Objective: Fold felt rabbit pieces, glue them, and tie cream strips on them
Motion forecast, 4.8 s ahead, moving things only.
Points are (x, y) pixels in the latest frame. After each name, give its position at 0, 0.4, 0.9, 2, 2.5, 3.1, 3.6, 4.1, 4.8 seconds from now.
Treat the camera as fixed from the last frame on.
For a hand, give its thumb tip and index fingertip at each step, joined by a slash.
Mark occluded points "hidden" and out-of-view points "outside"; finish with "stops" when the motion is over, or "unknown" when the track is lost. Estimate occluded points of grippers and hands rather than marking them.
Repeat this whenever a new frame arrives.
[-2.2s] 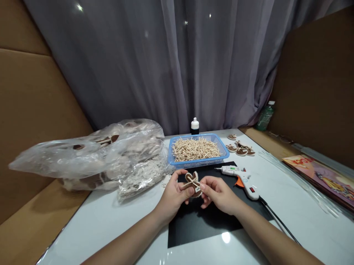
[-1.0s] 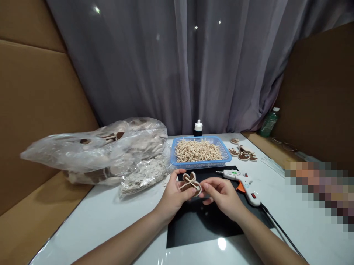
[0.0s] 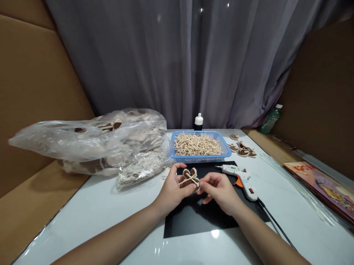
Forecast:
brown felt rabbit with cream bow: (191, 180) (193, 178) (194, 176) (198, 180) (202, 187) (197, 179) stops
white hot glue gun with orange trigger: (241, 179) (241, 179) (241, 179) (241, 179) (242, 176) (252, 177) (240, 207) (237, 211) (236, 212)
left hand: (197, 185)/(186, 169) (194, 176)/(186, 164) (197, 186)/(194, 170) (193, 192)/(199, 186) (196, 194)/(203, 193) (190, 186)/(195, 174) (186, 183)/(192, 170) (187, 184)/(194, 171) (189, 185)/(195, 171)
right hand: (198, 183)/(200, 186) (200, 179)/(199, 184) (196, 183)/(193, 183) (206, 197)/(198, 200) (242, 180)/(252, 191) (243, 188)/(246, 185) (232, 215)/(226, 212) (229, 210)/(228, 212) (229, 211)/(238, 222)

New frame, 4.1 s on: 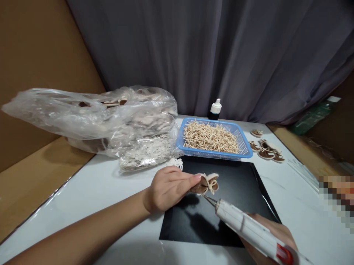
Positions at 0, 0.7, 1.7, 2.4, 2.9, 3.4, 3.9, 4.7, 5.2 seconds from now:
brown felt rabbit with cream bow: (205, 183) (205, 184) (205, 183) (205, 183) (206, 183) (206, 183) (206, 183) (197, 168) (194, 172)
white hot glue gun with orange trigger: (252, 230) (250, 231) (251, 230) (251, 229) (251, 229) (249, 232) (249, 233) (265, 225) (267, 183)
left hand: (192, 187)/(203, 175) (194, 189)/(205, 176) (195, 188)/(206, 175) (195, 189)/(205, 176) (194, 188)/(204, 178) (193, 187)/(204, 179) (193, 188)/(204, 179) (190, 178)/(193, 159) (187, 177)/(191, 169)
right hand: (242, 228)/(238, 227) (241, 228)/(250, 244) (242, 228)/(252, 246) (243, 228)/(253, 245) (243, 228)/(246, 238) (248, 233)/(240, 229) (247, 233)/(241, 230) (252, 231)/(242, 222) (260, 179)/(278, 201)

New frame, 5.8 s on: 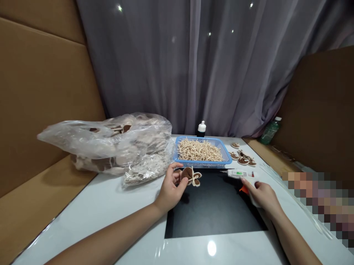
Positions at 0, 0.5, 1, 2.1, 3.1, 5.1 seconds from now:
brown felt rabbit with cream bow: (190, 177) (191, 179) (193, 178) (197, 178) (198, 184) (243, 156)
left hand: (187, 178)/(182, 167) (189, 179)/(184, 170) (191, 178)/(183, 169) (192, 184)/(194, 176) (198, 190)/(198, 174) unknown
right hand: (243, 177)/(255, 194) (243, 176)/(251, 190) (204, 197)/(200, 206) (225, 173)/(221, 178) (204, 182)/(199, 174) (191, 228)/(180, 224)

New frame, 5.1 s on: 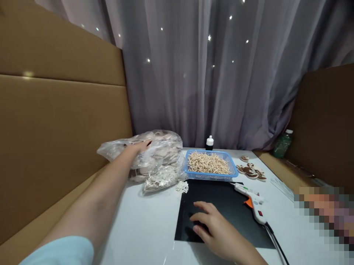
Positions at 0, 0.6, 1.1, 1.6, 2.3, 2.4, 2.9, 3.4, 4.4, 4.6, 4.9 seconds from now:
white hot glue gun with orange trigger: (251, 199) (251, 199) (251, 199) (251, 199) (257, 192) (264, 192) stops
brown and cream felt rabbit piece: hidden (148, 136) (193, 181) (214, 203) (212, 202) (212, 200) (204, 197) (207, 197) stops
right hand: (197, 228)/(189, 224) (196, 219)/(188, 224) (200, 192)/(201, 173) (215, 193)/(215, 198) (264, 204)/(261, 201) (270, 204)/(266, 199) (206, 188)/(207, 190) (208, 194)/(211, 193) stops

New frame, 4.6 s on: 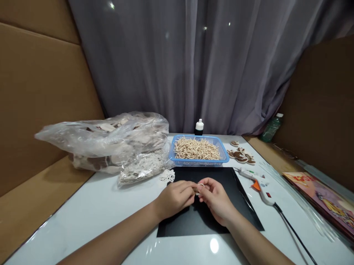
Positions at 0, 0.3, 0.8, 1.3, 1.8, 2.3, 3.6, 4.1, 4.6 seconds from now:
brown and cream felt rabbit piece: (196, 190) (195, 191) (195, 191) (194, 191) (197, 202) (197, 203) (197, 192) (203, 202) (204, 202)
thin cream strip: hidden hidden hidden hidden hidden (209, 141) (197, 216) (204, 213) (204, 193)
left hand: (193, 195)/(194, 199) (191, 194)/(193, 196) (193, 197)/(197, 195) (190, 194)/(192, 194) (195, 206)/(196, 200) (195, 208)/(197, 201) (198, 197)/(191, 186) (206, 207)/(197, 192) (205, 210)/(203, 202)
right hand: (197, 185)/(199, 186) (197, 184)/(198, 187) (196, 185)/(202, 188) (196, 186)/(201, 189) (210, 149)/(209, 145) (208, 142)/(208, 144) (199, 218)/(200, 232) (207, 212)/(209, 221) (207, 194)/(209, 199)

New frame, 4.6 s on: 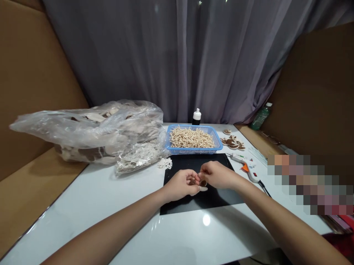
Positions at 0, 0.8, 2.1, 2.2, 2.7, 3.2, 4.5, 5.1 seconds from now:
brown and cream felt rabbit piece: (200, 184) (198, 182) (197, 176) (198, 178) (199, 186) (196, 186) (196, 176) (196, 175)
left hand: (201, 191)/(199, 184) (199, 186)/(197, 181) (198, 178)/(195, 172) (199, 182)/(197, 175) (196, 192)/(199, 184) (193, 193)/(198, 188) (197, 172)/(197, 173) (196, 172)/(192, 171)
right hand: (203, 178)/(204, 181) (199, 175)/(202, 178) (199, 179)/(201, 184) (199, 179)/(201, 182) (202, 182)/(202, 185) (200, 184)/(200, 189) (203, 181)/(202, 185) (198, 176)/(200, 181)

